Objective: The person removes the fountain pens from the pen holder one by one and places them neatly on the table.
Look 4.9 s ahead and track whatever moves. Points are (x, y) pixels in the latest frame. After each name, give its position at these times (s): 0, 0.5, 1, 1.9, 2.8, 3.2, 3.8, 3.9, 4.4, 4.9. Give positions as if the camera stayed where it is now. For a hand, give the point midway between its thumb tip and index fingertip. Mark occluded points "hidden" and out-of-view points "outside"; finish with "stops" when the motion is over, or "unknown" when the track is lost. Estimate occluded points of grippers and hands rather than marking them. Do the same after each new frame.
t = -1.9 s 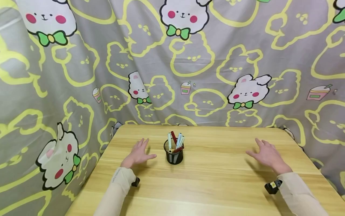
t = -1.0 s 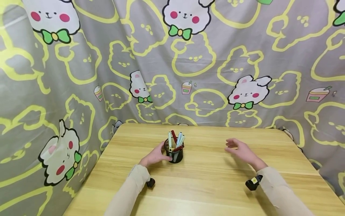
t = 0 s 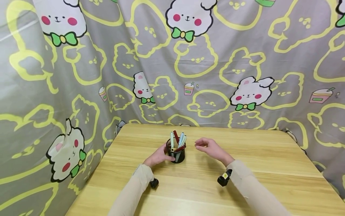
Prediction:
pale green fountain pen: (182, 145) (182, 145) (182, 145) (182, 145) (183, 144) (186, 139) (192, 131) (194, 131) (206, 130) (212, 139)
right hand: (196, 146) (188, 140) (186, 139) (185, 140) (187, 136) (192, 130) (199, 123) (201, 122) (212, 121) (215, 128)

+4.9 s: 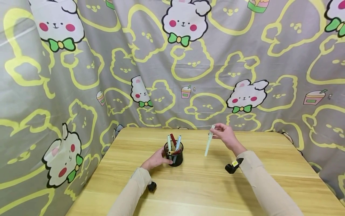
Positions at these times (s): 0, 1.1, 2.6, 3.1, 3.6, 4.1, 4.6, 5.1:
pale green fountain pen: (209, 141) (209, 152) (199, 160) stops
right hand: (212, 130) (209, 140) (199, 151) (198, 151) stops

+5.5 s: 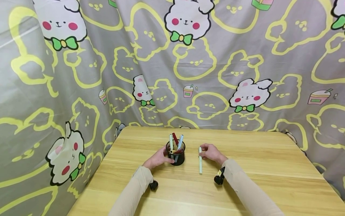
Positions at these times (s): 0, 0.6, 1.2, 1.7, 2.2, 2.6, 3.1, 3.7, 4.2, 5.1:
dark red fountain pen: (178, 152) (178, 152) (178, 152) (178, 152) (178, 152) (178, 152) (177, 152) (179, 151) (181, 149) (196, 138)
right hand: (200, 152) (200, 152) (202, 150) (194, 151) (184, 151) (181, 153) (180, 153) (182, 148) (187, 141) (204, 130)

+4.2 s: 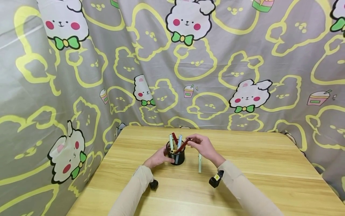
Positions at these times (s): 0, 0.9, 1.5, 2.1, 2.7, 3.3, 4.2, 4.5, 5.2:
dark red fountain pen: (181, 148) (197, 138) (210, 144) (217, 151) (214, 155) (215, 156) (212, 158) (210, 158) (208, 159)
right hand: (188, 141) (204, 130) (214, 134) (217, 138) (217, 141) (217, 142) (213, 148) (211, 149) (207, 151)

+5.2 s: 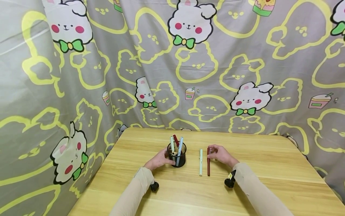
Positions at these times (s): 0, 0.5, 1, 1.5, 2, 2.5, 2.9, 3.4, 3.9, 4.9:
right hand: (208, 153) (207, 153) (207, 154) (207, 154) (208, 154) (209, 149) (200, 146) (190, 141) (185, 140) (183, 141)

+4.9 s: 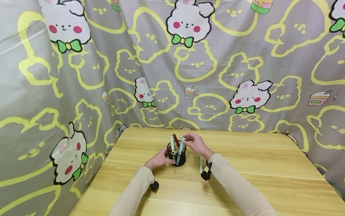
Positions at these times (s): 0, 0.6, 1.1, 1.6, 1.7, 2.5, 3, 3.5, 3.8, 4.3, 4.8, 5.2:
light blue fountain pen: (180, 151) (181, 151) (182, 149) (187, 143) (188, 141) (208, 145) (217, 151) (220, 158) (220, 160) (220, 160) (218, 160) (217, 161)
right hand: (183, 140) (183, 142) (185, 139) (193, 133) (195, 132) (215, 131) (220, 138) (221, 144) (220, 145) (221, 147) (219, 150) (218, 150)

